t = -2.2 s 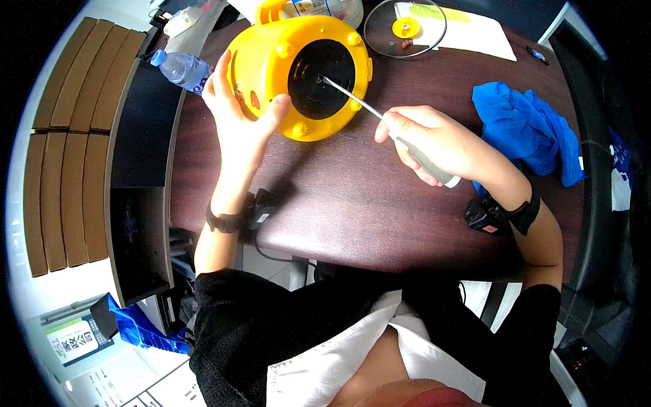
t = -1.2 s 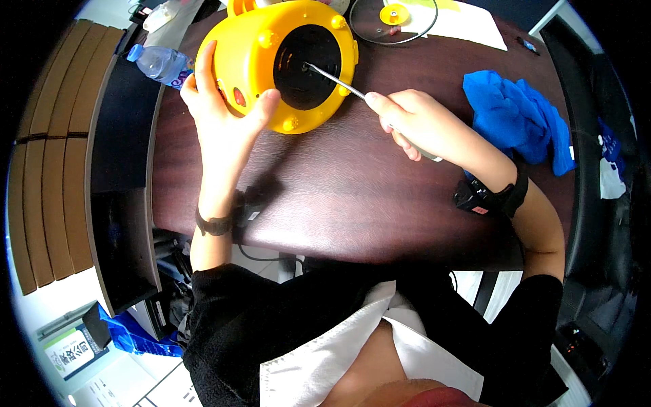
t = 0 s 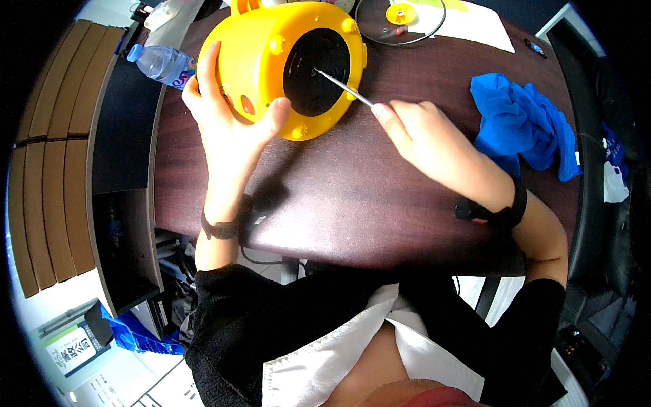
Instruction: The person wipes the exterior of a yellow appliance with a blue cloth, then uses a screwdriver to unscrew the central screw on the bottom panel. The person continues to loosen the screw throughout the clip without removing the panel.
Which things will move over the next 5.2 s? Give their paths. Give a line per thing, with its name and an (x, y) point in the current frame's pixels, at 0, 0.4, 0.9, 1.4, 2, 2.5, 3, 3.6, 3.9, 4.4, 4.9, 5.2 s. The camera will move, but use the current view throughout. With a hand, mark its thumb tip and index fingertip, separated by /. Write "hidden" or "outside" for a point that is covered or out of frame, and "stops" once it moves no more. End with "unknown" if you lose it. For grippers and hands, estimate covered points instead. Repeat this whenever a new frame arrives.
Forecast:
yellow electric cooking pot: (284, 69) (273, 73) (264, 69) (265, 71) (266, 70) (267, 72) (262, 68) (261, 69) (260, 70) (264, 73) stops
screwdriver with grey and white handle: (382, 113) (391, 91) (370, 111) (363, 121) (365, 124) (364, 133) (372, 76) (360, 117) (359, 117) (357, 124) (357, 131) (356, 131)
left hand: (288, 106)/(215, 49) (289, 107)/(215, 49) (265, 98)/(191, 60) (266, 100)/(194, 59) (268, 101)/(196, 59) (279, 108)/(198, 62) (271, 101)/(192, 63) (268, 102)/(190, 64) (269, 102)/(190, 64) (261, 106)/(194, 60) (263, 111)/(201, 57) (263, 113)/(204, 55)
right hand: (375, 111)/(393, 131) (380, 94)/(406, 92) (359, 96)/(379, 136) (354, 104)/(369, 146) (354, 105)/(370, 151) (352, 108)/(363, 154) (363, 78)/(394, 84) (350, 98)/(365, 144) (348, 99)/(365, 143) (348, 108)/(364, 151) (349, 117)/(359, 161) (349, 116)/(362, 163)

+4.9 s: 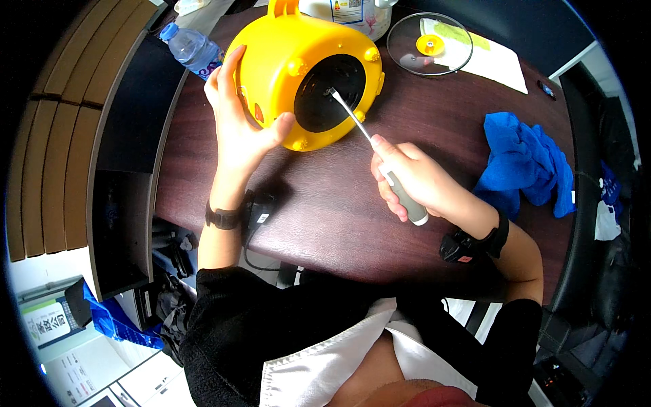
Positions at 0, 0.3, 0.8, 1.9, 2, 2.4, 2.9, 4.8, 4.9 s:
screwdriver with grey and white handle: (380, 152) (380, 152) (376, 154) (401, 139) (396, 145) (382, 152) (392, 142) stops
left hand: (296, 117)/(243, 50) (295, 119)/(246, 49) (289, 119)/(249, 47) (297, 123)/(258, 46) (296, 123)/(257, 46) (294, 121)/(252, 47) stops
right hand: (375, 138)/(378, 181) (376, 137)/(380, 183) (373, 140)/(378, 185) (396, 128)/(403, 167) (393, 132)/(397, 173) (379, 137)/(384, 181) (378, 140)/(395, 160) (380, 136)/(386, 164) (381, 136)/(387, 162)

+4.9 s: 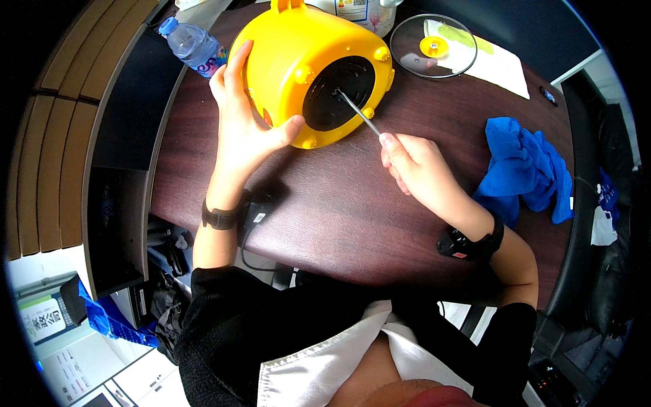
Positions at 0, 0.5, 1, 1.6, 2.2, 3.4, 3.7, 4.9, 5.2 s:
screwdriver with grey and white handle: (389, 146) (406, 103) (386, 143) (386, 142) (418, 101) (386, 145) (386, 145) (396, 141) (390, 141)
left hand: (300, 122)/(250, 46) (299, 115)/(245, 47) (298, 120)/(242, 49) (301, 119)/(244, 47) (304, 119)/(246, 47) (302, 120)/(244, 47) (302, 120)/(243, 49) (292, 115)/(238, 52) (295, 118)/(238, 52)
right hand: (382, 138)/(387, 165) (400, 106)/(421, 108) (382, 132)/(385, 169) (378, 132)/(384, 167) (414, 102)/(423, 122) (381, 133)/(385, 172) (381, 133)/(386, 172) (390, 129)/(398, 170) (385, 130)/(391, 172)

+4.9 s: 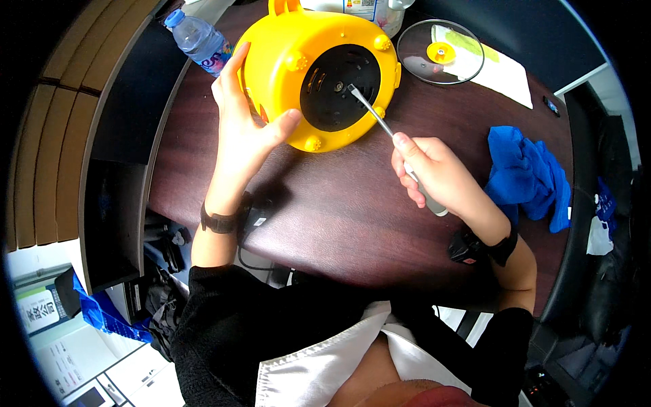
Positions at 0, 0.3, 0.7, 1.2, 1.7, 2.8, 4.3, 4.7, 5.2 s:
yellow electric cooking pot: (316, 80) (316, 81) (318, 80) (316, 81) (315, 79) hidden (305, 77) stops
screwdriver with grey and white handle: (401, 146) (395, 146) (392, 159) (403, 144) (415, 124) (393, 152) (408, 109) (387, 141) (382, 142)
left hand: (298, 115)/(245, 48) (301, 118)/(245, 48) (310, 124)/(248, 51) (310, 124)/(246, 53) (310, 117)/(247, 51) unknown
right hand: (395, 133)/(401, 175) (391, 134)/(395, 176) (388, 142)/(385, 185) (390, 130)/(403, 167) (407, 121)/(424, 153) (386, 135)/(393, 180) (398, 111)/(417, 120) (380, 124)/(387, 169) (371, 126)/(381, 167)

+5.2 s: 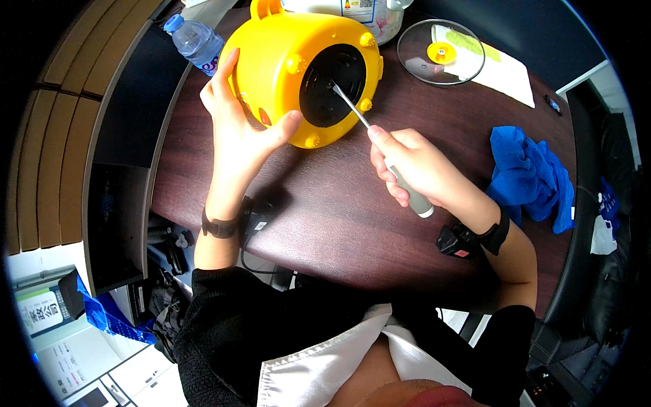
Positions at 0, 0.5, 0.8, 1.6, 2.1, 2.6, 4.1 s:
screwdriver with grey and white handle: (382, 144) (407, 102) (392, 137) (397, 102) (381, 140) (382, 140) (387, 141)
right hand: (371, 128)/(382, 170) (396, 106)/(419, 111) (381, 120)/(399, 164) (386, 106)/(406, 112) (371, 120)/(383, 168) (368, 119)/(384, 166) (373, 123)/(389, 169)

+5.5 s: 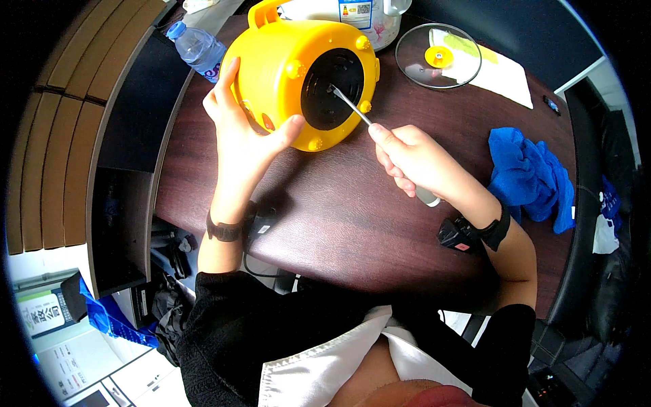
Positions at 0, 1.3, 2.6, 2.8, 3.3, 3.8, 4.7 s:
screwdriver with grey and white handle: (386, 141) (410, 97) (422, 93) (408, 103) (385, 138) (415, 100) (387, 135)
right hand: (372, 126)/(389, 169) (396, 99)/(413, 121) (399, 98)/(419, 94) (389, 108)/(412, 132) (368, 123)/(391, 165) (405, 99)/(416, 106) (371, 117)/(393, 163)

